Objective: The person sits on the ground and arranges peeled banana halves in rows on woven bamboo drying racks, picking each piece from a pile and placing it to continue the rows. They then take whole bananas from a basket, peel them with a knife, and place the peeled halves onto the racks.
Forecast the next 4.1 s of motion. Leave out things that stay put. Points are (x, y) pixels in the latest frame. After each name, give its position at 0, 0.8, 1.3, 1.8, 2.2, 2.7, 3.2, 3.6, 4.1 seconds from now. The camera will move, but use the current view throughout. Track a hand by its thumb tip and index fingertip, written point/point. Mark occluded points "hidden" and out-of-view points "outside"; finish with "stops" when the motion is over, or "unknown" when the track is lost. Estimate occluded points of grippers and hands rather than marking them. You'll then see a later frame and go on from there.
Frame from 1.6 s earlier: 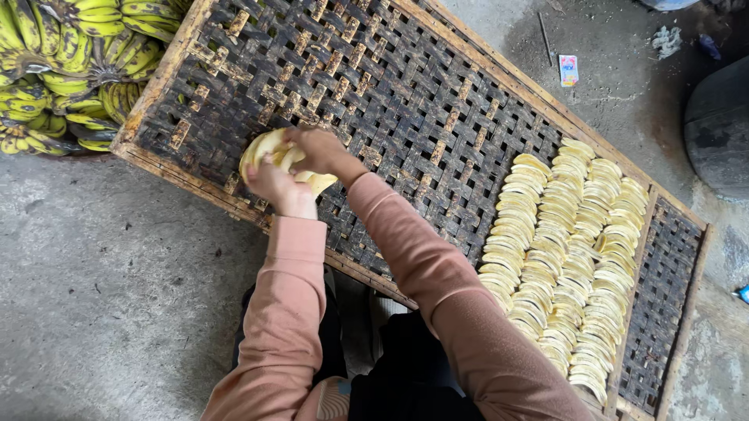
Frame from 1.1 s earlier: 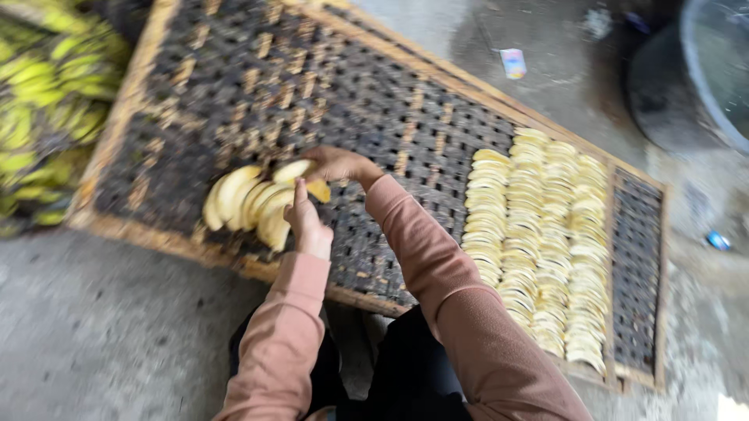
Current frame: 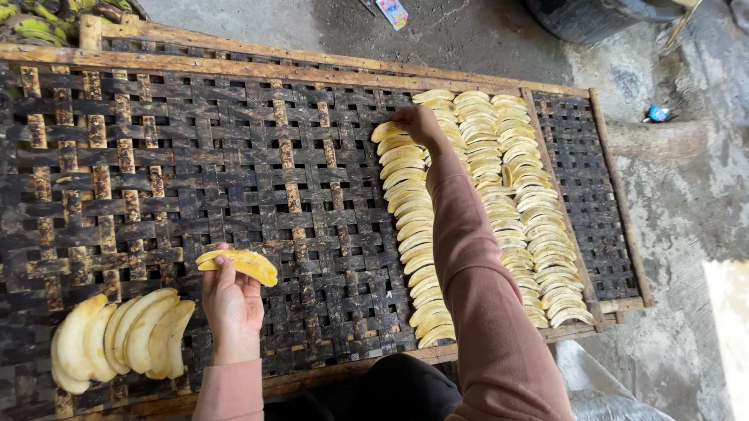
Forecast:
peeled banana slice: (239, 262) (361, 119) (390, 114) stops
peeled banana slice: hidden (87, 307) (73, 319) (132, 277) (203, 239) (271, 162) (390, 100) stops
peeled banana slice: hidden hidden hidden (75, 332) (75, 332) (75, 332) (93, 321) (80, 318) (200, 254)
left hand: (218, 259)/(223, 247) (108, 302)/(60, 295) (92, 328)/(58, 335) (139, 252)/(132, 252) (198, 241)/(209, 220) (204, 256)/(156, 238) (109, 336)/(66, 343) (109, 321)/(65, 329) (201, 252)/(201, 245)
right hand: (386, 120)/(382, 113) (364, 104)/(357, 101) (399, 91)/(402, 81) (261, 232)/(246, 232) (248, 236)/(230, 228) (296, 160)/(283, 152) (402, 88)/(401, 80) (285, 143)/(282, 130) (191, 246)/(176, 236)

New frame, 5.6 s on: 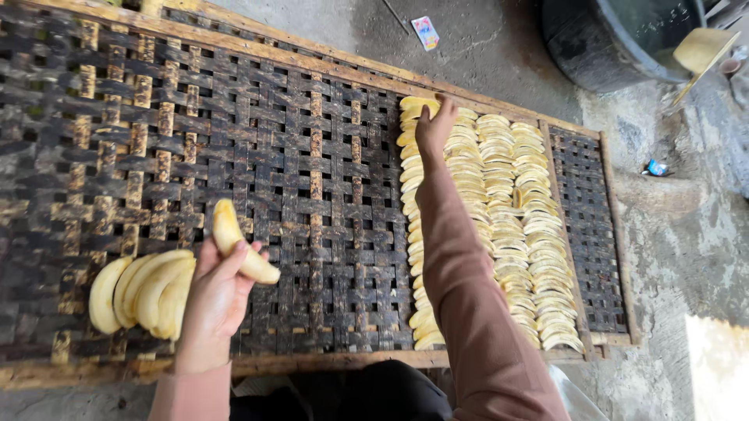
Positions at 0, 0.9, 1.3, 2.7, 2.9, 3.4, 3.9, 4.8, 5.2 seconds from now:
peeled banana slice: (238, 248) (376, 333) (387, 349) stops
peeled banana slice: hidden (340, 350) (367, 342) (381, 318) (376, 329) (390, 347) stops
stack of peeled banana slices: (167, 297) (167, 297) (167, 297) (187, 263) (188, 256) (348, 292) (304, 296) (333, 300) (330, 305)
left hand: (242, 246)/(238, 227) (323, 275)/(331, 275) (370, 291)/(367, 282) (180, 247)/(154, 222) (191, 244)/(165, 221) (361, 267)/(350, 240) (319, 264)/(300, 250) (346, 264)/(343, 260) (345, 296)/(327, 276)
right hand: (425, 96)/(439, 83) (381, 307)/(376, 294) (389, 313)/(389, 298) (391, 301)/(393, 288) (385, 302)/(386, 288) (353, 257)/(353, 236) (384, 285)/(376, 272) (379, 278)/(370, 264) (384, 271)/(382, 262)

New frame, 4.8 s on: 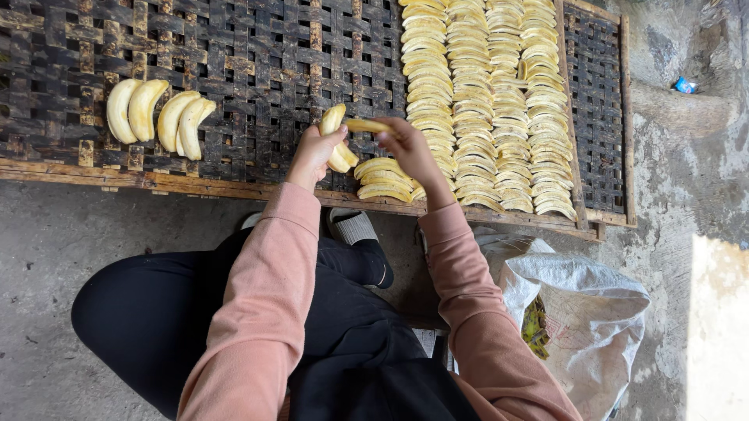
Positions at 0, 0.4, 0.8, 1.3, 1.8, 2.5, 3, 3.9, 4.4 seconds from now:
stack of peeled banana slices: (335, 138) (333, 152) (350, 147) (359, 137) (330, 120) (284, 115) (292, 117) (332, 131) (355, 120)
left hand: (350, 121)/(347, 122) (349, 158)/(332, 143) (366, 156)/(345, 139) (374, 139)/(364, 120) (351, 110)/(334, 102) (281, 85)/(276, 84) (274, 88)/(279, 83) (343, 102)/(342, 103) (355, 108)/(340, 86)
right hand: (380, 134)/(372, 120) (387, 138)/(386, 133) (388, 146)/(388, 139) (366, 137)/(366, 116) (388, 136)/(386, 127) (322, 157)/(331, 118) (340, 124)/(343, 104) (366, 98)/(358, 90) (357, 101)/(349, 92)

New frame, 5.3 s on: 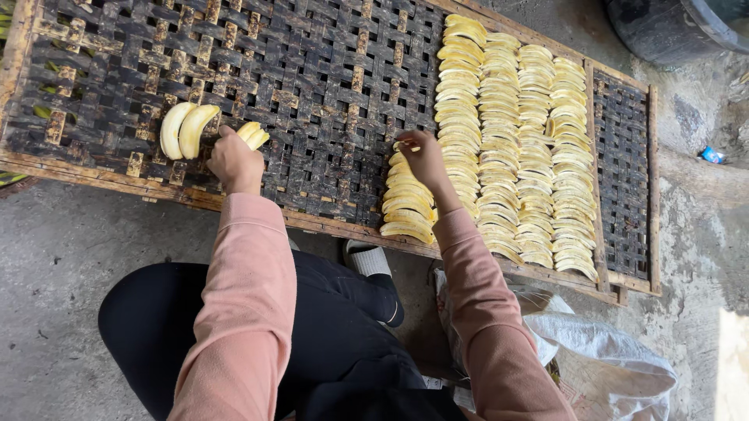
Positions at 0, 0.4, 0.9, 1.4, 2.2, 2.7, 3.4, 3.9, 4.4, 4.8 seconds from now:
stack of peeled banana slices: (248, 138) (338, 148) (336, 141) (352, 143) (363, 133) (345, 150) (383, 101) hidden hidden hidden
stack of peeled banana slices: (186, 129) (186, 129) (186, 129) (186, 129) (186, 129) (186, 129) (186, 129) (193, 117) (300, 108) (324, 93)
left hand: (255, 149)/(224, 129) (354, 150)/(338, 134) (357, 130)/(349, 137) (351, 119)/(358, 125) (360, 124)/(366, 121) (365, 134)/(355, 138) (288, 117)/(266, 99) (209, 133)/(160, 126) (317, 114)/(307, 106) (341, 90)/(332, 86)
right hand: (396, 143)/(396, 135) (345, 139)/(345, 130) (420, 131)/(420, 122) (407, 143)/(415, 136) (413, 115)/(415, 110) (397, 104)/(390, 95) (392, 88)/(387, 84) (357, 99)/(355, 90) (317, 111)/(315, 96) (404, 71)/(403, 67)

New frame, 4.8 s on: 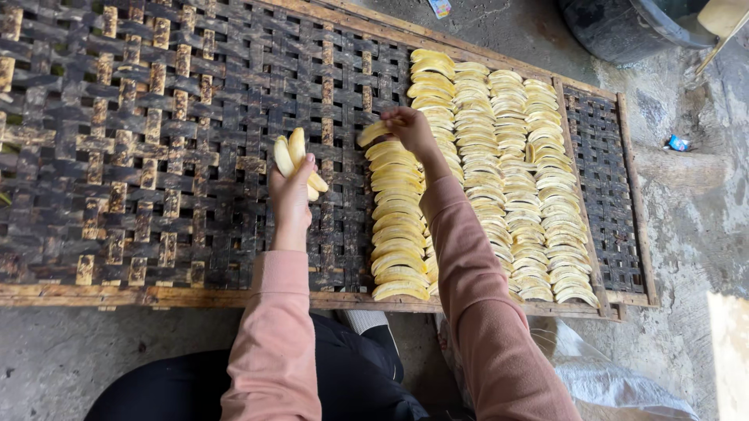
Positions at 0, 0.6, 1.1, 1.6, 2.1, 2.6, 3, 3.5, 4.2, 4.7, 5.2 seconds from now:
stack of peeled banana slices: (295, 159) (331, 168) (332, 167) (309, 174) (337, 168) (387, 103) stops
left hand: (312, 149)/(301, 144) (342, 160)/(341, 157) (327, 158)/(330, 157) (328, 166)/(324, 166) (337, 169)/(334, 162) (326, 163)/(319, 156) (385, 178)/(376, 168) (489, 276)/(487, 260) (534, 281)/(558, 236) (572, 263)/(583, 209) (572, 271)/(595, 225)
right hand: (375, 115)/(373, 111) (344, 168)/(336, 140) (377, 114)/(378, 106) (366, 102)/(358, 94) (341, 157)/(331, 153) (402, 91)/(397, 82) (400, 156)/(402, 137) (520, 316)/(524, 296) outside outside/(631, 407) (614, 418)/(635, 402)

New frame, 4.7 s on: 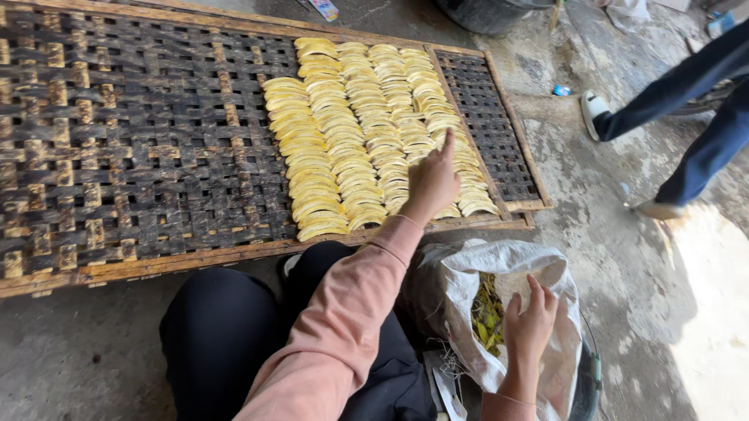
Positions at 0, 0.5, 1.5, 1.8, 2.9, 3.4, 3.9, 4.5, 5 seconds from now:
left hand: (456, 174)/(449, 127) (461, 183)/(465, 140) (492, 246)/(503, 223) (454, 265)/(445, 261) (371, 242)/(386, 231) (371, 238)/(386, 228) (468, 356)/(472, 357) outside/(506, 409) outside
right hand: (518, 296)/(532, 277) (526, 293)/(538, 275) outside outside outside outside outside outside outside

